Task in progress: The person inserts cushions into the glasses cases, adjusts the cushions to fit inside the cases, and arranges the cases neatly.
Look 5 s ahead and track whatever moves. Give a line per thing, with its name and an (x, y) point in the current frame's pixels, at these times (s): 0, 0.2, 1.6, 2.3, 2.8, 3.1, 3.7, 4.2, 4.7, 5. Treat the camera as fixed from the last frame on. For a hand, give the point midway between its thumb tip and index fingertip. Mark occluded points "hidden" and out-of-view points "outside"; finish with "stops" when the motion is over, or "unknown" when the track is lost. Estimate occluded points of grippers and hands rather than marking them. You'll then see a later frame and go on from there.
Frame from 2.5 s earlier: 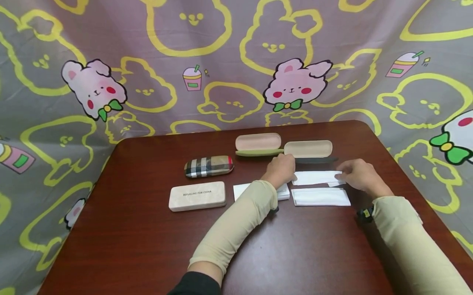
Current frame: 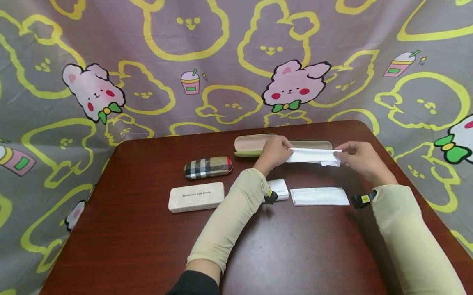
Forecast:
black glasses case: (310, 145) (310, 145) (310, 145) (315, 156) (315, 158) (313, 158) stops
left hand: (291, 150) (291, 148) (292, 152) (294, 162) (293, 166) (292, 166) (290, 159) stops
right hand: (335, 154) (334, 152) (331, 156) (332, 160) (336, 160) (331, 158) (331, 158) (331, 159) stops

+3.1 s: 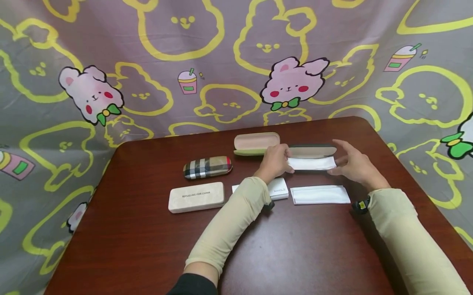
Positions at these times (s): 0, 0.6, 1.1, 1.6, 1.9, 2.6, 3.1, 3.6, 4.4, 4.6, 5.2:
left hand: (291, 164) (289, 157) (290, 156) (290, 157) (290, 159) (291, 158) (291, 165) (267, 150) (256, 148) (263, 148) (302, 185)
right hand: (331, 156) (331, 156) (331, 156) (330, 157) (330, 160) (332, 162) (334, 164) (337, 165) (340, 169) (341, 171) (345, 183)

